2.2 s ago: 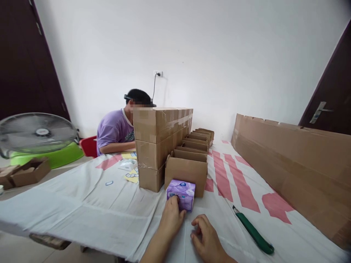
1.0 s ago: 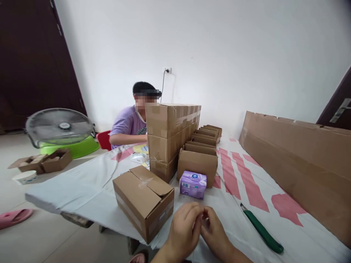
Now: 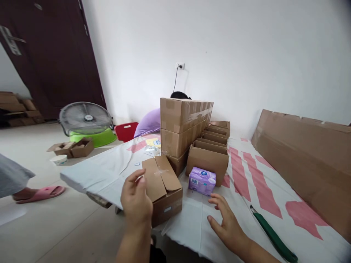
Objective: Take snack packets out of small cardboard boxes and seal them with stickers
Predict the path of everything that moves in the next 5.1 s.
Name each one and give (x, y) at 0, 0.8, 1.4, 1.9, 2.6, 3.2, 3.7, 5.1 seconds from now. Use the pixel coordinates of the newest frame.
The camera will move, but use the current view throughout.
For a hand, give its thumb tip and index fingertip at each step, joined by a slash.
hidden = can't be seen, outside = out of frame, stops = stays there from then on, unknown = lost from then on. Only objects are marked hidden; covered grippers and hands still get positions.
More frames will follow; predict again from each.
small cardboard box: (162, 188) (209, 218) (231, 222) (220, 221) (220, 223) (225, 222) stops
green utility knife: (274, 235) (274, 235) (275, 207) (276, 190) (229, 198) (248, 205) (259, 208) outside
left hand: (146, 179)/(145, 175) (180, 188)/(178, 197) (191, 192)/(199, 186) (203, 216)/(206, 189) (203, 212)/(207, 188) (204, 211)/(207, 188) (204, 210)/(207, 187) (204, 206)/(207, 188)
right hand: (211, 216)/(208, 202) (244, 224)/(241, 199) (274, 240)/(267, 229) (275, 195)/(270, 183) (241, 199)/(225, 193) (262, 207)/(245, 200) (273, 212)/(256, 205) (276, 208)/(269, 205)

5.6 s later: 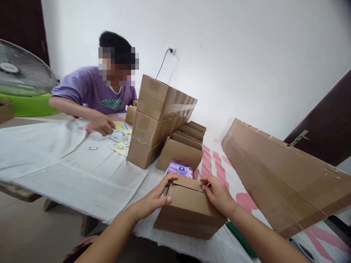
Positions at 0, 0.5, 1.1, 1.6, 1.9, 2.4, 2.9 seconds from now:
small cardboard box: (191, 208) (191, 209) (191, 210) (193, 208) (193, 207) (198, 208) (205, 223)
left hand: (171, 197)/(178, 178) (172, 197)/(178, 177) (170, 197)/(178, 177) (171, 195)/(177, 174) (172, 193)/(177, 173) (172, 197)/(175, 190) (179, 229)/(176, 246)
right hand: (205, 185)/(200, 182) (212, 180)/(212, 180) (208, 196)/(206, 195) outside (234, 261)/(232, 261) (233, 240)/(228, 230) (239, 239)/(226, 227)

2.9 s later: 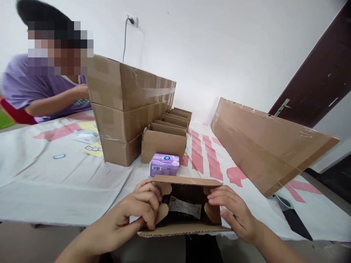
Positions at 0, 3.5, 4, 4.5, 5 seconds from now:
small cardboard box: (185, 207) (183, 201) (173, 191) (174, 182) (174, 182)
green and white packet: (185, 207) hidden (186, 166) (180, 135) (188, 147)
left hand: (155, 220)/(155, 236) (169, 216)/(163, 172) (158, 200)/(149, 163) (174, 148)/(168, 122) (182, 154)/(176, 134)
right hand: (220, 212)/(208, 205) (189, 205)/(190, 204) (198, 174)/(186, 159) (185, 146)/(183, 130) (190, 162)/(199, 138)

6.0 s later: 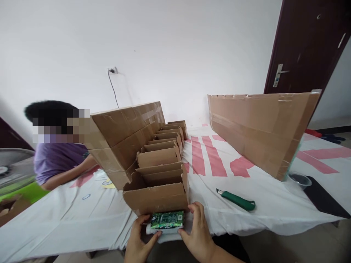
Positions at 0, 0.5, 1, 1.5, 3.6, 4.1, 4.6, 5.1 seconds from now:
small cardboard box: (157, 194) (157, 194) (157, 194) (157, 194) (151, 177) (148, 176) stops
green and white packet: (167, 222) (166, 222) (160, 223) (154, 224) (166, 205) (166, 204) (165, 203) (168, 202)
left hand: (158, 230)/(149, 217) (161, 227)/(145, 210) (154, 228)/(148, 216) (146, 229)/(141, 220) (158, 209)/(154, 198) (158, 208)/(155, 197) (156, 208)/(154, 198) (159, 209)/(156, 196)
right hand: (186, 231)/(187, 208) (183, 243)/(180, 208) (175, 252)/(173, 210) (173, 256)/(172, 215) (178, 166)/(179, 161) unknown

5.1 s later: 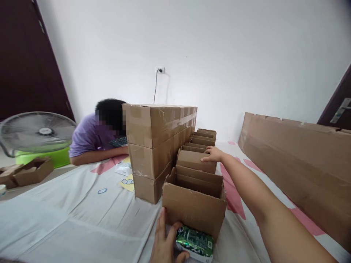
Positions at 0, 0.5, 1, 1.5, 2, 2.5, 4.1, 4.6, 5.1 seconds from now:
small cardboard box: (194, 205) (196, 204) (189, 193) stops
green and white packet: (194, 243) (198, 237) (184, 238) (184, 231) (183, 224) (183, 223) (180, 210) stops
small cardboard box: hidden hidden hidden hidden hidden hidden (129, 227) (125, 228) (173, 251)
left hand: (180, 248)/(181, 227) (182, 243)/(185, 219) (176, 239)/(179, 215) (173, 232)/(175, 217) (175, 234)/(176, 217) (177, 237)/(177, 216) (187, 259)/(194, 260) unknown
right hand: (200, 161)/(203, 154) (204, 160)/(208, 153) outside/(172, 251) (191, 252)/(179, 234) (189, 244)/(179, 225) (191, 243)/(179, 228) (176, 221)/(176, 200) outside/(136, 224) outside/(196, 248)

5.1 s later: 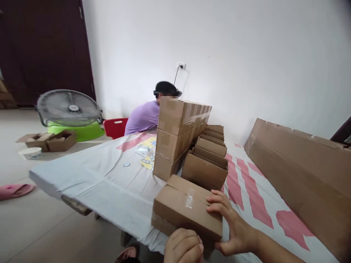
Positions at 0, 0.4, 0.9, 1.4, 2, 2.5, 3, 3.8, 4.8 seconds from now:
green utility knife: (277, 256) (277, 256) (277, 256) (277, 256) (277, 256) (283, 262) (279, 211) (233, 214) hidden
small cardboard box: (188, 213) (231, 229) (231, 231) (230, 234) stops
left hand: (203, 253)/(208, 251) (207, 244)/(211, 240) outside (193, 214)/(198, 207) (199, 222)/(202, 203) (204, 228)/(208, 212) (204, 226)/(206, 211) stops
right hand: (216, 247)/(208, 212) outside/(249, 229) outside/(253, 233) outside/(253, 234) outside/(251, 236) (275, 259)/(269, 244) (280, 215)/(270, 202) (245, 222)/(224, 213) unknown

